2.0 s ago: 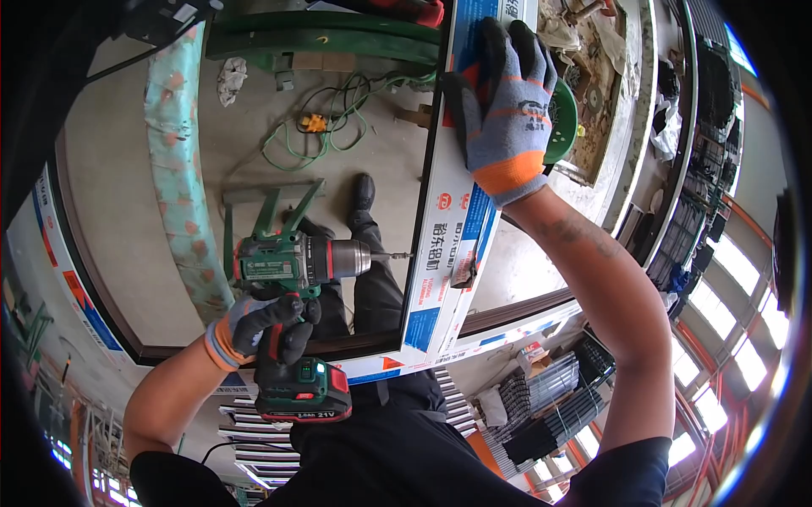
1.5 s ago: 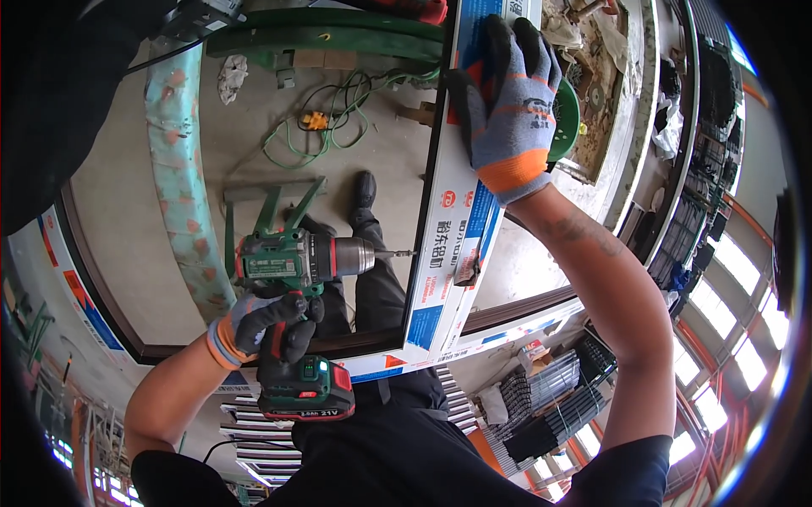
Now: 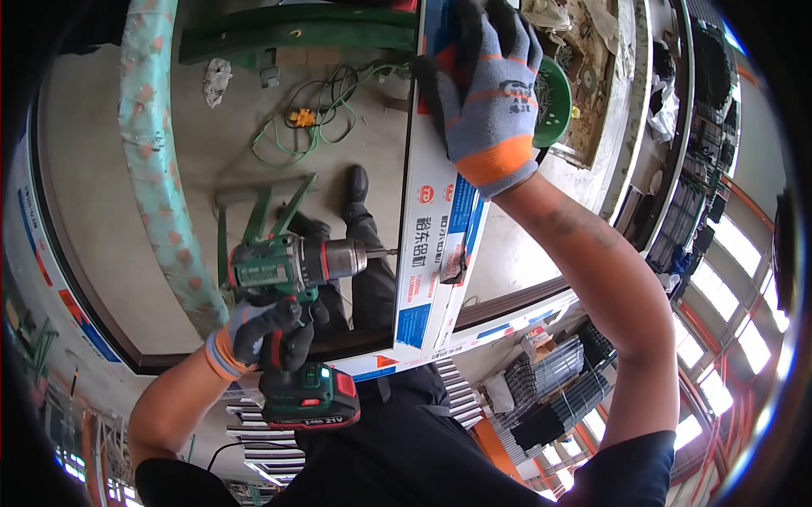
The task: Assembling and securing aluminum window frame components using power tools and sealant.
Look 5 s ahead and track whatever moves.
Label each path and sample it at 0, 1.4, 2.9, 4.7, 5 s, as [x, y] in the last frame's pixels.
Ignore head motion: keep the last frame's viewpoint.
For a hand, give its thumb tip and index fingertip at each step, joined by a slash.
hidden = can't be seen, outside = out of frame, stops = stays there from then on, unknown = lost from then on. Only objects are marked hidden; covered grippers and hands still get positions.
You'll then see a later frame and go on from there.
green and red cordless drill: [282, 266] [302, 255] [552, 416] [653, 299] [637, 374]
left hand: [293, 307]/[317, 316] [313, 295]/[332, 311] [555, 412]/[559, 400] [629, 156]/[619, 138] [615, 399]/[615, 386]
right hand: [438, 70]/outside [426, 72]/[477, 8] [603, 284]/[614, 256] [645, 306]/[640, 280] [608, 386]/[601, 382]

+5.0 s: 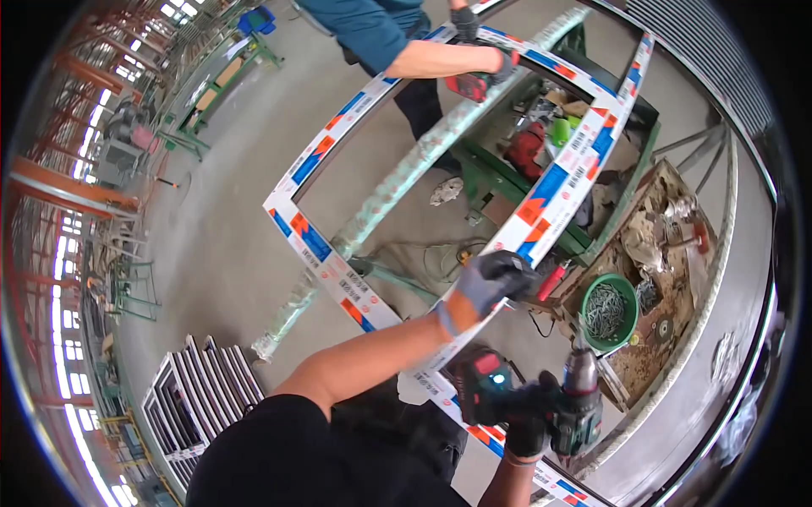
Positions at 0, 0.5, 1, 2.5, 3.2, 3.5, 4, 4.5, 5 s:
green and red cordless drill: [574, 412] [308, 243] [306, 208] [332, 162] stops
small metal screw: hidden hidden [281, 179] [308, 144] stops
left hand: [524, 275]/[525, 267] [266, 193]/[271, 194] [271, 172]/[279, 174] [286, 151]/[288, 150] [294, 163]/[283, 151] stops
right hand: [536, 397]/[530, 388] [287, 257]/[289, 261] [287, 221]/[291, 226] [317, 169]/[313, 173] [311, 172]/[310, 177] [310, 173]/[308, 178] [311, 174]/[308, 179] [312, 172]/[310, 177] [308, 168]/[307, 173]

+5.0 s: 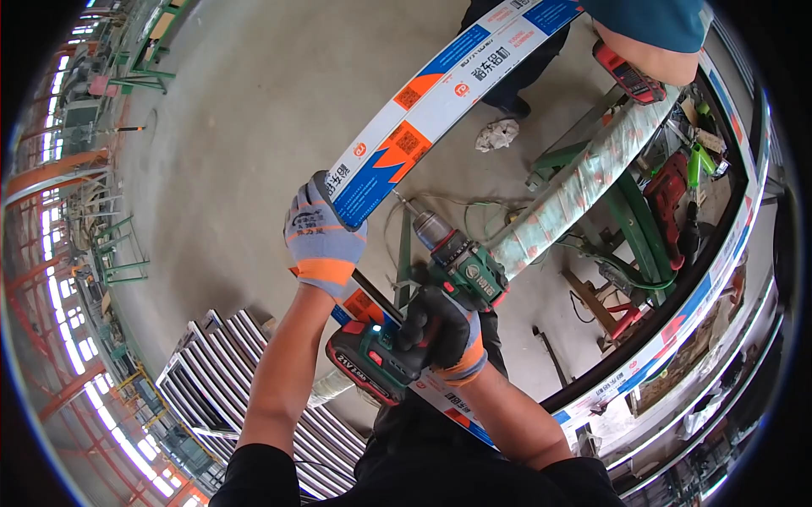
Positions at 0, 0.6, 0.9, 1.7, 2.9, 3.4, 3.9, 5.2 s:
green and red cordless drill: [469, 270] [452, 254] [451, 244] [472, 246] [566, 385] [528, 385] [538, 392] [442, 353]
left hand: [352, 208]/[325, 178] [346, 204]/[321, 178] [346, 202]/[322, 175] [372, 205]/[343, 169] [389, 238]/[351, 199] [386, 239]/[347, 197] [393, 240]/[354, 196] [298, 215]/[276, 169]
right hand: [431, 292]/[418, 285] [418, 276]/[408, 284] [414, 268]/[406, 275] [443, 268]/[418, 263] [538, 412]/[525, 417] [502, 413]/[494, 416] [512, 422]/[504, 419] [424, 370]/[422, 354]

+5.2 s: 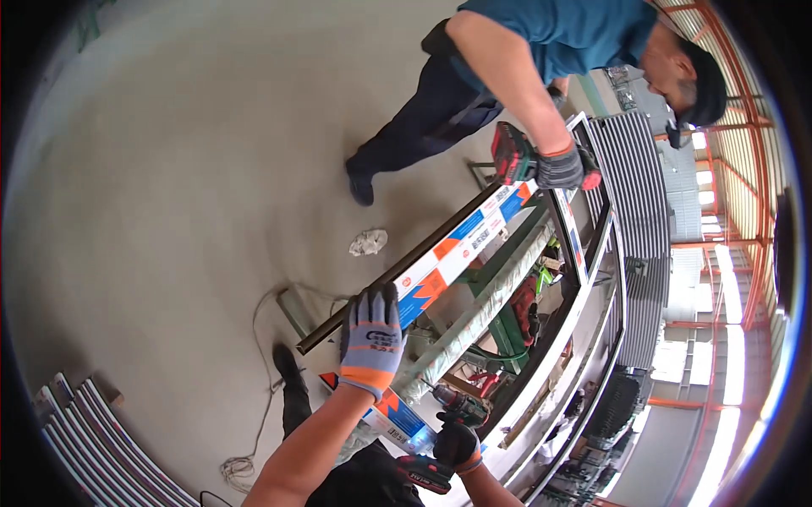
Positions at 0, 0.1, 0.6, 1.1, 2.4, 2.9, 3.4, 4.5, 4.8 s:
green and red cordless drill: [462, 408] [458, 406] [451, 402] [481, 411] [502, 433] [484, 440] [496, 431] [500, 445] [495, 443]
left hand: [402, 329]/[388, 286] [391, 323]/[383, 284] [386, 320]/[380, 280] [430, 332]/[427, 291] [455, 345]/[462, 319] [429, 331]/[441, 310] [422, 317]/[430, 296] [441, 337]/[451, 320] [429, 332]/[438, 317]
right hand: [454, 423]/[441, 416] [450, 421]/[436, 414] [447, 416]/[433, 408] [473, 430]/[463, 421] [497, 450]/[500, 440] [488, 451]/[488, 438] [500, 440]/[498, 432] [487, 449]/[485, 433] [483, 448]/[480, 435]

